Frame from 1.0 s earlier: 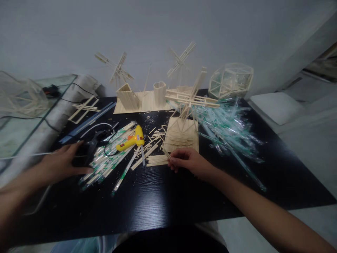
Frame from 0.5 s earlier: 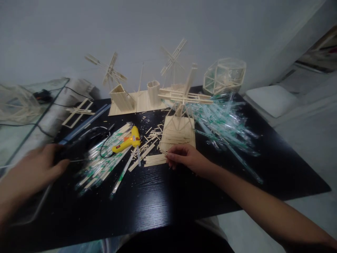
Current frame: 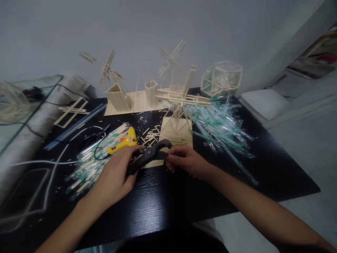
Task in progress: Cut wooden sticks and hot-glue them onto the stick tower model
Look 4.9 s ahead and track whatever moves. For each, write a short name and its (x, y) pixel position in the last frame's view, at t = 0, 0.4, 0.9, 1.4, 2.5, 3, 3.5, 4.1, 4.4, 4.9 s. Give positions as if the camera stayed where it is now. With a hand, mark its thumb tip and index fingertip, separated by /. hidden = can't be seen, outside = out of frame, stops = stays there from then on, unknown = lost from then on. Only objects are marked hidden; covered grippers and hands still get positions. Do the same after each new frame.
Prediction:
black cutting pliers: (149, 154) (153, 158) (155, 160) (153, 159) (110, 141) (84, 141) (83, 149) (82, 160) stops
thin wooden stick: (165, 153) (168, 154) (169, 155) (167, 161) (165, 157) (167, 156) (164, 159) stops
left hand: (133, 167)/(140, 149) (142, 168)/(147, 153) (144, 169)/(149, 157) (142, 168)/(146, 160) (110, 146)/(107, 157) (81, 150)/(62, 161) unknown
right hand: (167, 157)/(166, 162) (171, 158)/(170, 163) (173, 160)/(173, 165) (172, 159)/(172, 165) (169, 156)/(168, 159) (166, 159)/(165, 158) (165, 156)/(164, 156) (173, 146)/(172, 147) (174, 147)/(175, 150) (175, 147)/(173, 149)

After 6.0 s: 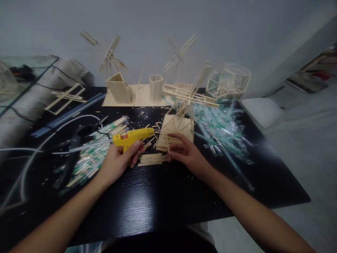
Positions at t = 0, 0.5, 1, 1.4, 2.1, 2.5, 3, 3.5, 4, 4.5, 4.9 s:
yellow hot glue gun: (132, 137) (136, 142) (137, 148) (137, 151) (137, 150) (135, 147) (133, 145) (126, 135) (123, 137) (119, 141) (119, 141)
short wooden stick: (168, 148) (169, 146) (169, 148) (168, 150) (167, 153) (167, 156) (166, 158) (172, 147) (174, 142) stops
left hand: (140, 141)/(143, 152) (140, 144)/(142, 156) (140, 152)/(139, 162) (139, 155)/(137, 165) (141, 154)/(135, 164) (139, 151)/(132, 162) (136, 149)/(131, 159) (133, 140)/(131, 143) (122, 144)/(116, 133) (161, 148)/(162, 147) (155, 142)/(155, 143)
right hand: (168, 155)/(168, 136) (170, 164)/(170, 133) (169, 167)/(169, 137) (169, 170)/(167, 139) (168, 172)/(166, 140) (168, 175)/(165, 141) (168, 178)/(163, 142) (172, 167)/(171, 134) (169, 155)/(176, 134) (169, 156)/(176, 133) (171, 155)/(178, 131)

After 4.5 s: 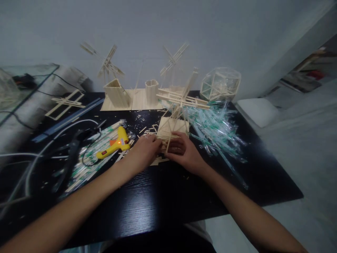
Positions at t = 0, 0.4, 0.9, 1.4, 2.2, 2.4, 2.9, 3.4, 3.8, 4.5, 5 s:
short wooden stick: (168, 143) (169, 144) (163, 152) (163, 153) (161, 155) (161, 154) (161, 154) (160, 156) stops
left hand: (157, 149)/(159, 149) (151, 143)/(151, 145) (161, 155)/(156, 154) (161, 156)/(158, 154) (162, 155)/(159, 154) (162, 156)/(160, 153) (162, 156)/(160, 154) (163, 158)/(161, 156) (163, 158)/(161, 156) (138, 139)/(134, 135) (139, 140)/(142, 134)
right hand: (165, 157)/(171, 134) (166, 156)/(172, 132) (164, 164)/(163, 139) (165, 167)/(161, 140) (164, 167)/(159, 141) (164, 167)/(159, 142) (164, 167)/(159, 143) (161, 170)/(158, 144) (160, 170)/(158, 144) (160, 174)/(157, 144) (160, 174)/(157, 142)

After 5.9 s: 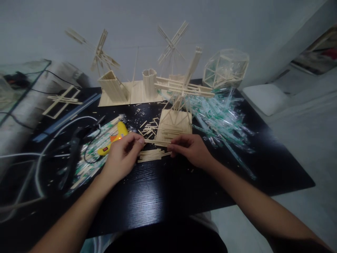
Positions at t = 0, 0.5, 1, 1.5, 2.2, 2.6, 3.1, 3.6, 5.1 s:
short wooden stick: (157, 143) (157, 143) (158, 143) (160, 145) (162, 145) (164, 146) (166, 146) stops
short wooden stick: (157, 144) (157, 145) (158, 145) (160, 146) (162, 146) (164, 147) (167, 147) stops
left hand: (144, 140)/(143, 146) (145, 140)/(142, 145) (145, 140)/(145, 142) (150, 148)/(152, 144) (153, 148)/(153, 145) (156, 150)/(155, 148) (161, 155)/(159, 156) (163, 156)/(161, 160) (165, 157)/(161, 163)
right hand: (166, 148)/(170, 147) (169, 145)/(170, 146) (170, 143)/(172, 147) (169, 145)/(171, 148) (168, 147)/(169, 144) (170, 145)/(169, 143) (170, 145)/(172, 138) (171, 144)/(172, 142) (169, 144)/(167, 138)

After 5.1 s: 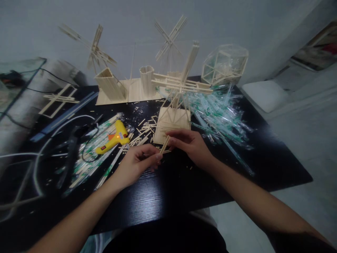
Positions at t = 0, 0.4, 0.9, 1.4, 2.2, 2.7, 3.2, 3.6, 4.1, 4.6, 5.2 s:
short wooden stick: (165, 145) (167, 148) (168, 149) (169, 148) (166, 138) (163, 138) (159, 140) (159, 141) (158, 142) (158, 144) (158, 146)
short wooden stick: (166, 145) (169, 149) (169, 150) (170, 149) (167, 140) (164, 139) (159, 142) (159, 142) (158, 144) (158, 146) (158, 147)
left hand: (163, 155)/(160, 161) (165, 159)/(162, 163) (165, 160)/(162, 163) (166, 159)/(162, 163) (157, 146)/(156, 151) (155, 148)/(153, 146) (148, 143)/(148, 144) (149, 144)/(149, 145) (155, 149)/(152, 136) (153, 149)/(155, 146) (158, 149)/(157, 146)
right hand: (168, 141)/(166, 135) (169, 145)/(166, 145) (170, 145)/(168, 143) (169, 146)/(168, 142) (172, 138)/(173, 134) (172, 135)/(173, 132) (169, 138)/(169, 142) (170, 138)/(171, 143) (169, 139)/(170, 144) (165, 143)/(167, 148) (163, 149)/(161, 147)

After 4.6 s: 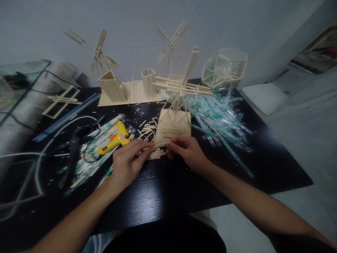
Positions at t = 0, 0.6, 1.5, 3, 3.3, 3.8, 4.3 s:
yellow hot glue gun: (116, 139) (116, 139) (116, 139) (134, 129) (137, 131) (137, 136) (138, 139)
short wooden stick: (159, 145) (159, 147) (170, 139) (172, 138) (170, 138) stops
short wooden stick: (159, 147) (159, 148) (170, 140) (172, 139) (171, 139) stops
left hand: (154, 150)/(155, 147) (158, 150)/(157, 147) (153, 153)/(153, 152) (137, 137)/(135, 142) (139, 136)/(140, 146) (139, 139)/(141, 150) (139, 143)/(137, 156)
right hand: (166, 144)/(167, 149) (163, 151)/(162, 148) (173, 139)/(170, 139) (173, 133)/(174, 133) (170, 142)/(172, 127) (169, 152)/(170, 125) (169, 153)/(168, 128)

